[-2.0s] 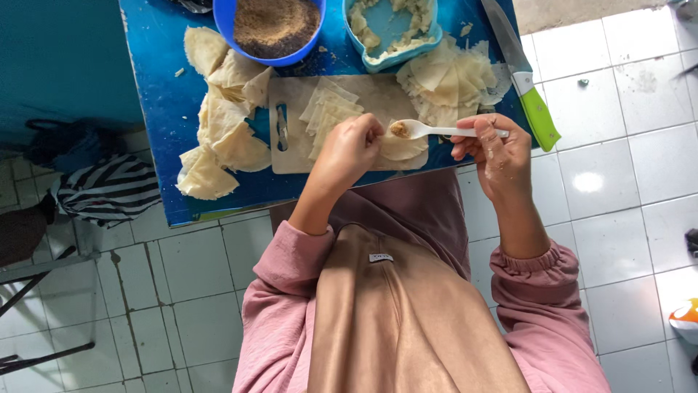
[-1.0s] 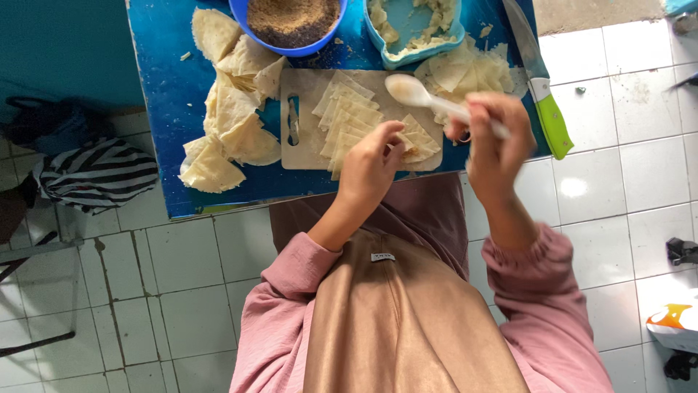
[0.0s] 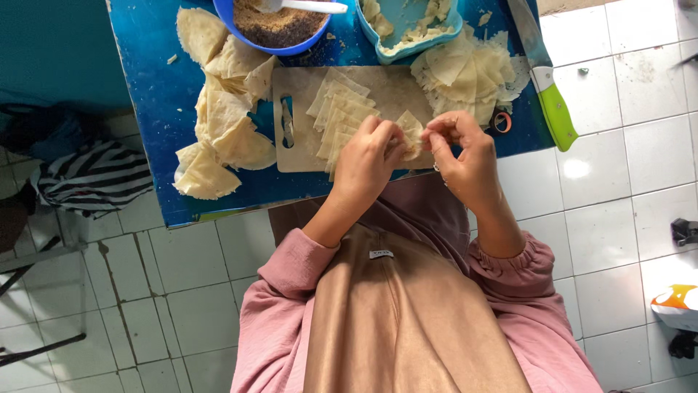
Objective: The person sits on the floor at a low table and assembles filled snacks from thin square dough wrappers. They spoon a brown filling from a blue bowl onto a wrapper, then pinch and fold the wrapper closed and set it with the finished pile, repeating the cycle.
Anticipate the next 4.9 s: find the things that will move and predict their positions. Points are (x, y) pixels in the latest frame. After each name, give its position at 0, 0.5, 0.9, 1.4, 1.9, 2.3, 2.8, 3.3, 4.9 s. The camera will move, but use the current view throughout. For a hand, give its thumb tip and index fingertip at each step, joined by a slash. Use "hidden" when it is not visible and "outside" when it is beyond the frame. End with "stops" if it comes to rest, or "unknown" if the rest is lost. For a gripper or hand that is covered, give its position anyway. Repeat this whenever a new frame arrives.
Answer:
thin dough wrapper: (410, 136) (410, 137) (405, 135) (404, 130) (403, 129) (403, 125) (404, 124) (401, 124) hidden
left hand: (403, 146)/(398, 134) (404, 148)/(410, 134) (400, 156)/(402, 145) (399, 147)/(397, 140) (394, 151)/(393, 144) (397, 135)/(386, 131) (393, 141)/(399, 129) (397, 136)/(401, 117) (322, 145)/(317, 130)
right hand: (429, 136)/(432, 127) (419, 148)/(422, 141) (426, 164)/(416, 145) (412, 144)/(414, 141) (410, 146)/(411, 138) (411, 142)/(408, 135) (408, 141)/(411, 131) (407, 132)/(408, 123) unknown

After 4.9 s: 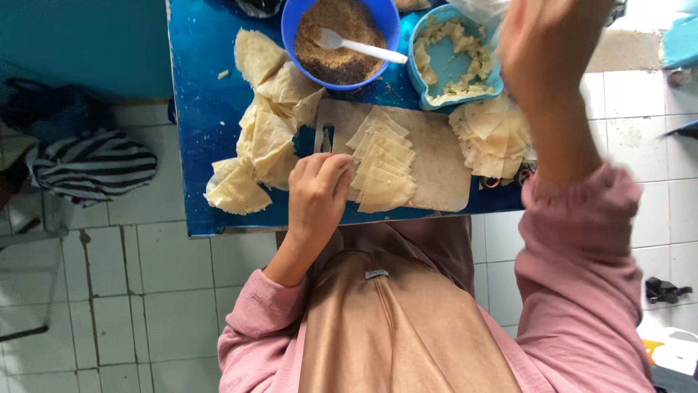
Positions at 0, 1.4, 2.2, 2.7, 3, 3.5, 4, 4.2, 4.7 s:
white plastic spoon: (358, 47) (358, 47) (361, 29) (467, 144) (469, 198) (481, 186) (356, 31) (355, 45) (355, 45)
thin dough wrapper: (384, 191) (384, 191) (384, 191) (384, 191) (384, 191) (384, 191) (441, 181) (441, 183) (429, 180)
left hand: (349, 172)/(347, 157) (420, 192)/(412, 187) (426, 193)/(425, 187) (405, 181)/(406, 167) (403, 177)/(403, 162) (419, 186)/(417, 170) (433, 191)/(428, 184) (433, 193)/(428, 185) (425, 194)/(419, 181)

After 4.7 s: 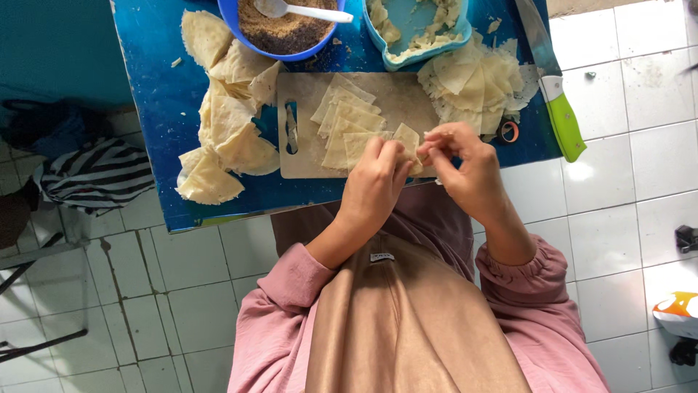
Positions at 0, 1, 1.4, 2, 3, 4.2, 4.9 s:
thin dough wrapper: (410, 148) (407, 146) (408, 146) (404, 142) (409, 132) hidden hidden
thin dough wrapper: hidden hidden hidden hidden hidden (374, 159) (403, 148)
left hand: (410, 164)/(401, 151) (401, 167)/(398, 158) (394, 167)/(395, 157) (396, 154)/(399, 136) (386, 147)/(401, 113) (336, 147)/(333, 133) (367, 159)/(362, 151)
right hand: (430, 149)/(432, 138) (413, 159)/(418, 154) (412, 164)/(414, 154) (408, 159)/(408, 147) (415, 135)/(413, 122) outside (433, 158)/(428, 151)

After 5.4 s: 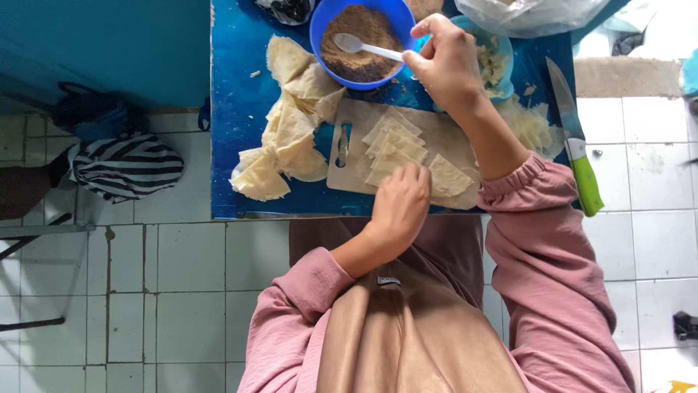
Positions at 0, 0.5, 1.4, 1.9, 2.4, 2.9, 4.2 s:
white plastic spoon: (376, 50) (368, 35) (479, 188) (468, 190) (448, 93) (375, 46) (375, 46)
left hand: (420, 184)/(421, 178) (440, 183)/(437, 173) (411, 183)/(412, 156) (414, 185)/(414, 154) (430, 188)/(432, 157) (434, 191)/(431, 180) (420, 197)/(427, 184)
right hand: (407, 51)/(416, 33) (382, 19)/(373, 22) (510, 197)/(492, 186) (491, 212)/(482, 200) (502, 98)/(481, 94) (459, 131)/(466, 136) (438, 185)/(444, 183)

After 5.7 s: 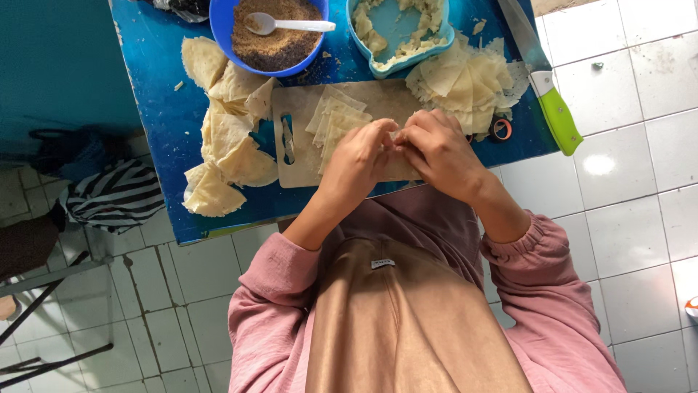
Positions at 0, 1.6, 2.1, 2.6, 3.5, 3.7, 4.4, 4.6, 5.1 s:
white plastic spoon: (288, 24) (288, 24) (288, 24) (288, 24) (289, 17) (296, 6) (425, 147) (420, 159) (424, 152)
thin dough wrapper: hidden (357, 153) (353, 149) (387, 149) (380, 155) stops
left hand: (390, 156)/(393, 128) (332, 149)/(323, 131) (336, 139)/(332, 134) (351, 153)/(344, 143) (386, 158)/(381, 142) (384, 155)/(381, 139) (366, 160)/(357, 138) (366, 158)/(356, 133) (371, 159)/(360, 133)
right hand: (402, 153)/(398, 143) outside (383, 153)/(375, 146) (426, 154)/(420, 143) outside outside (466, 141)/(448, 135) (454, 164)/(441, 153) (464, 152)/(451, 145)

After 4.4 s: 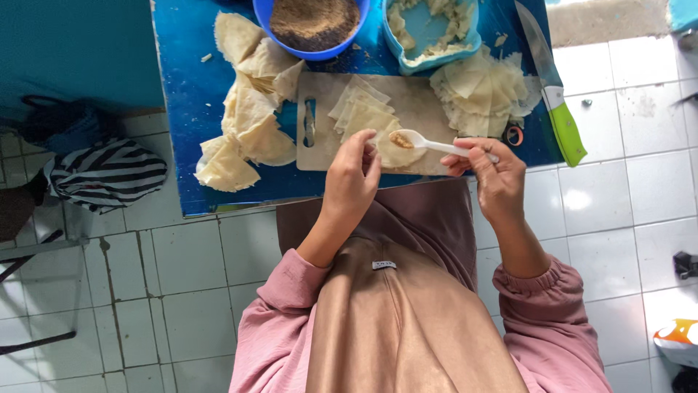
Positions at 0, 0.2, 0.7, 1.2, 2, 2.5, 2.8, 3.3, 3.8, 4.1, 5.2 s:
white plastic spoon: (440, 146) (433, 158) (438, 152) (359, 5) (326, 10) stops
left hand: (377, 157)/(372, 133) (377, 154)/(371, 129) (383, 155)/(375, 129) (395, 154)/(392, 141) (396, 163)/(390, 152) (394, 166)/(393, 155) (391, 170)/(393, 156) (393, 161)/(387, 152) (389, 143)/(385, 136) (390, 165)/(394, 153) (391, 147)/(390, 113)
right hand: (476, 147)/(458, 140) (462, 168)/(450, 157) (473, 158)/(460, 151) outside (418, 148)/(417, 141) (413, 171)/(404, 154) (404, 159)/(408, 153) (403, 157)/(407, 151) (399, 151)/(400, 144) (404, 164)/(403, 157) (407, 144)/(405, 130)

